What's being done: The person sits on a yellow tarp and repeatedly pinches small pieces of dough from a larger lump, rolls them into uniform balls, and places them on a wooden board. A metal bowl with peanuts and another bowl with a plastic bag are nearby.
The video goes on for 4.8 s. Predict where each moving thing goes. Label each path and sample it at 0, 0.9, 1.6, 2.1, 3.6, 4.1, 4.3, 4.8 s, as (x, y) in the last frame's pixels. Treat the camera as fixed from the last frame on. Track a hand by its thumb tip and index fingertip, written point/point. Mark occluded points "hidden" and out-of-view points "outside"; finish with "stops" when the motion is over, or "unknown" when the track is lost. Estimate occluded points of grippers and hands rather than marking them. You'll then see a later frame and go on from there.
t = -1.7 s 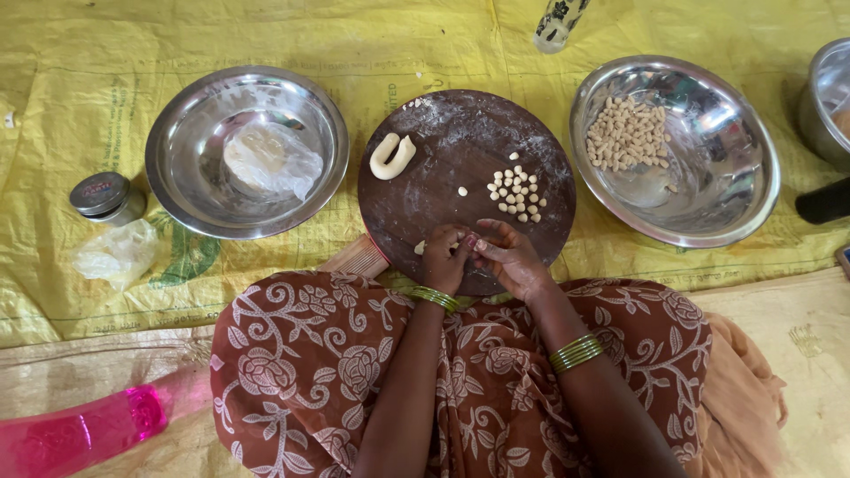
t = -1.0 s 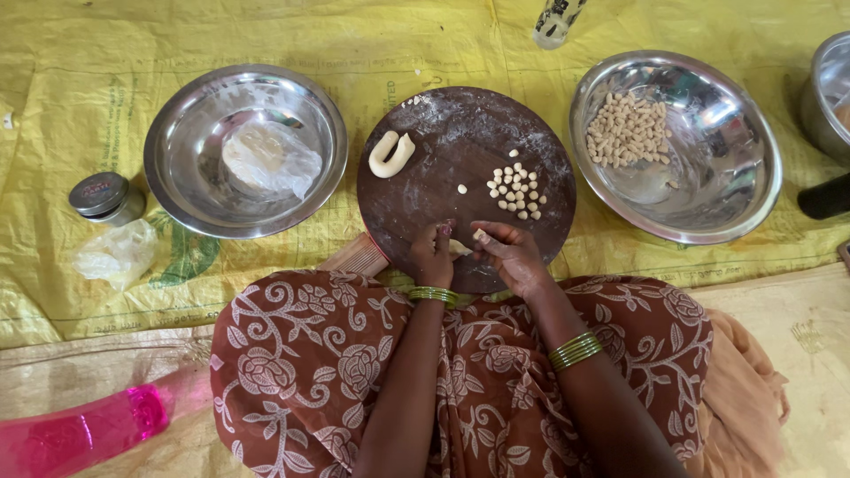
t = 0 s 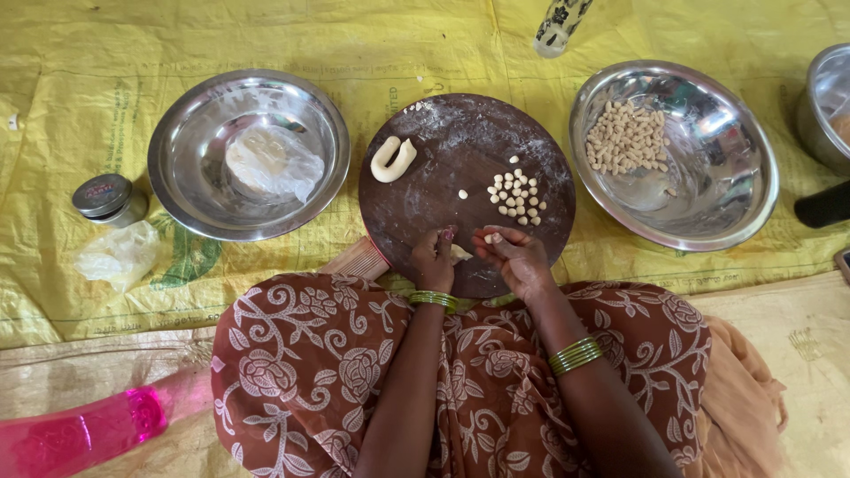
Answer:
short tapered dough strip: (453, 251) (453, 251) (450, 245) (445, 248) (432, 249) stops
small dough ball: (494, 238) (492, 205) stops
left hand: (450, 230)/(453, 230) (460, 237)/(457, 232) (452, 255)/(454, 243) (448, 253)/(453, 245) (473, 249)/(466, 240) (481, 245)/(474, 233) (480, 246)/(473, 234) (473, 243)/(467, 234)
right hand: (495, 233)/(488, 230) (506, 232)/(502, 220) (482, 254)/(480, 240) (469, 257)/(468, 245) (481, 241)/(478, 238) (489, 234)/(485, 231) stops

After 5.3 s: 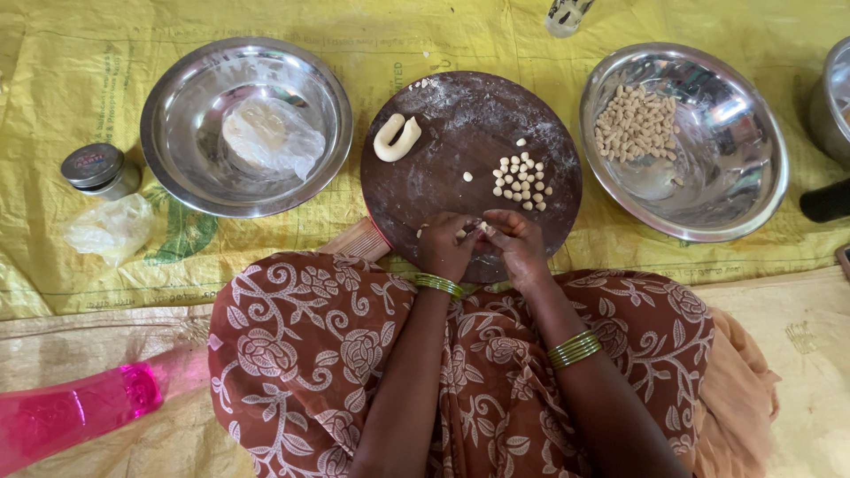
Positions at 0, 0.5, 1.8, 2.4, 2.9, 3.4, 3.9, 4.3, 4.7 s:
small dough ball: (482, 226) (505, 217) (506, 224) (503, 239) (494, 225) (485, 212) stops
small dough ball: hidden hidden hidden hidden hidden hidden (475, 255) (482, 229) (493, 228)
left hand: (479, 231)/(474, 218) (466, 227)/(473, 211) (467, 230)/(473, 217) (500, 245)/(493, 230) (456, 228)/(456, 214) (452, 244)/(458, 229) (453, 235)/(455, 232) (467, 235)/(473, 217) (480, 242)/(495, 220)
right hand: (490, 228)/(486, 215) (509, 213)/(503, 211) (512, 210)/(511, 211) (510, 206)/(493, 228) (502, 232)/(507, 224) (482, 242)/(469, 233) (476, 260)/(475, 260) (491, 230)/(483, 228) (501, 227)/(496, 226)

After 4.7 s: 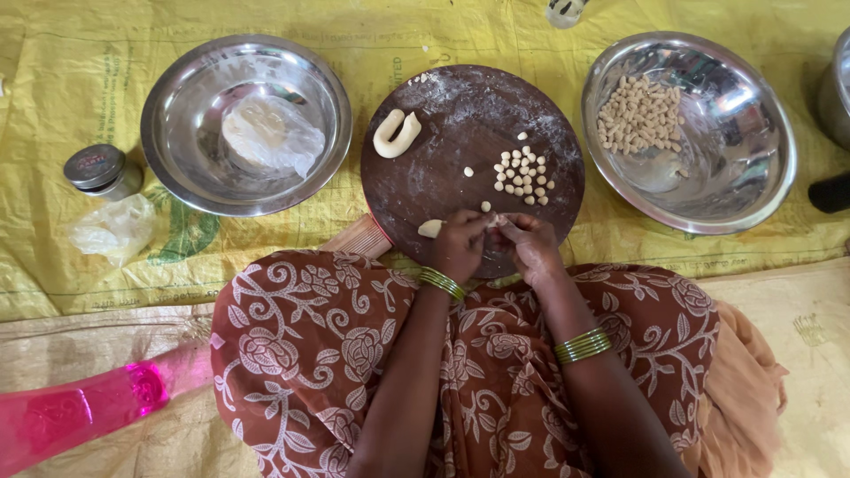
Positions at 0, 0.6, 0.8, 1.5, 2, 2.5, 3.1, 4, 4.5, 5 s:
small dough ball: (486, 206) (486, 206) (486, 206) (486, 206) (486, 206) (486, 206) (486, 206) (485, 225) stops
small dough ball: (494, 222) (506, 216) (506, 218) (516, 213) (502, 214) (494, 193) (485, 168) (480, 152) stops
left hand: (481, 236)/(496, 214) (463, 232)/(478, 211) (462, 231)/(477, 209) (462, 232)/(476, 212) (462, 232)/(475, 212) (456, 229)/(469, 209) (455, 229)/(469, 209) (478, 221)/(482, 217) (485, 225)/(489, 216) (434, 201)/(432, 216)
right hand: (502, 221)/(497, 220) (505, 214)/(502, 206) (508, 206)/(501, 220) (516, 210)/(510, 214) (509, 209)/(501, 206) (505, 226)/(504, 226) (500, 201)/(496, 189) (492, 225)/(490, 206) (494, 223)/(492, 204) (485, 220)/(488, 205)

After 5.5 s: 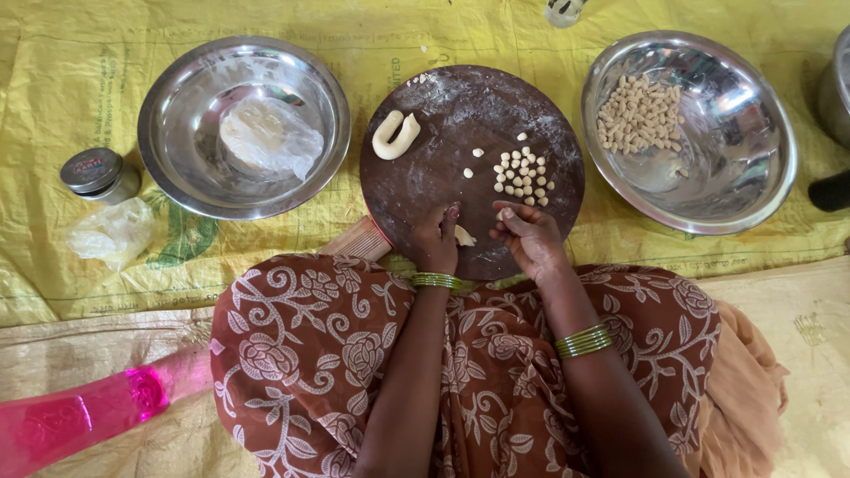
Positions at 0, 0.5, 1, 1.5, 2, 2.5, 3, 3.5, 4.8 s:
small dough ball: (503, 214) (494, 226) (496, 199) (471, 184) stops
small dough ball: hidden hidden hidden hidden hidden (472, 251) (482, 225) (477, 224) (493, 224)
left hand: (455, 207)/(453, 204) (455, 208)/(455, 205) (463, 218)/(462, 207) (455, 215)/(454, 200) (457, 244)/(461, 221) (454, 231)/(457, 227) (467, 229)/(473, 214) (470, 224)/(463, 216) (465, 236)/(474, 217)
right hand: (505, 209)/(497, 205) (490, 222)/(487, 218) (517, 200)/(516, 183) (497, 211)/(498, 207) (479, 246)/(471, 228) (471, 255)/(470, 250) (490, 224)/(488, 217) (485, 226)/(478, 223) (497, 215)/(495, 220)

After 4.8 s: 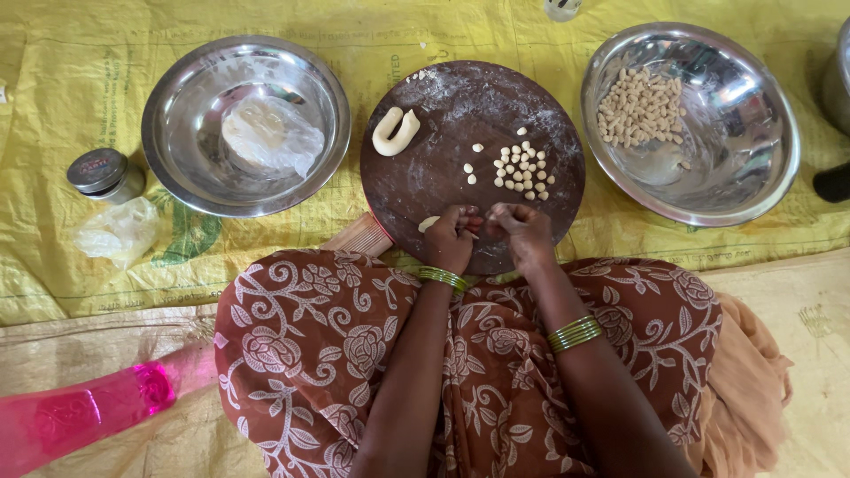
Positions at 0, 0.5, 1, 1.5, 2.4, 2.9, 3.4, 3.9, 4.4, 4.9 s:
left hand: (466, 229)/(474, 210) (480, 223)/(477, 201) (479, 215)/(476, 207) (476, 215)/(479, 208) (435, 199)/(442, 201) (439, 200)/(444, 199) (464, 211)/(447, 194) (439, 210)/(441, 198) (433, 208)/(440, 202) (458, 239)/(467, 221)
right hand: (497, 207)/(495, 212) (501, 208)/(494, 202) (490, 210)/(484, 214) (488, 217)/(487, 210) (493, 204)/(482, 209) (488, 215)/(489, 217) (503, 201)/(500, 187) (498, 208)/(500, 204) (473, 246)/(472, 224) (472, 241)/(474, 231)

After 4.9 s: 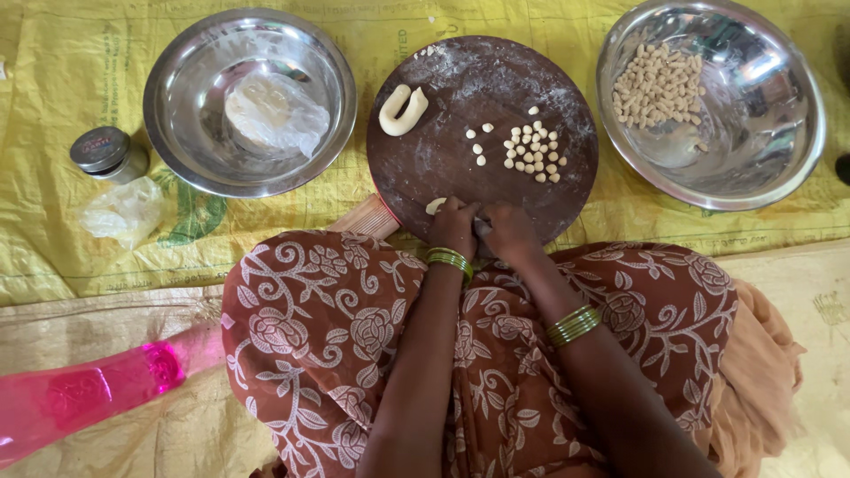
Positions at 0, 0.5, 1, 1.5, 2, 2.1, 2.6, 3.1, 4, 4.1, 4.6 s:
small dough ball: hidden (495, 226) (506, 199) (501, 197) (500, 198) (501, 196) (495, 200) (494, 210) (494, 197) (494, 197) (510, 198)
left hand: (468, 222)/(478, 204) (470, 220)/(474, 188) (495, 206)/(494, 192) (496, 207)/(489, 195) (488, 203)/(483, 184) (495, 204)/(490, 183) (492, 201)/(492, 183) (460, 184)/(472, 190) (489, 198)/(491, 198) (479, 188)/(487, 189) (452, 185)/(462, 184)
right hand: (483, 224)/(485, 214) (494, 218)/(491, 226) (507, 196)/(510, 188) (507, 194)/(504, 187) (508, 194)/(506, 183) (508, 197)/(505, 182) (505, 196)/(505, 182) (494, 206)/(498, 185) (503, 203)/(497, 191) (501, 200)/(496, 192) (515, 190)/(517, 190)

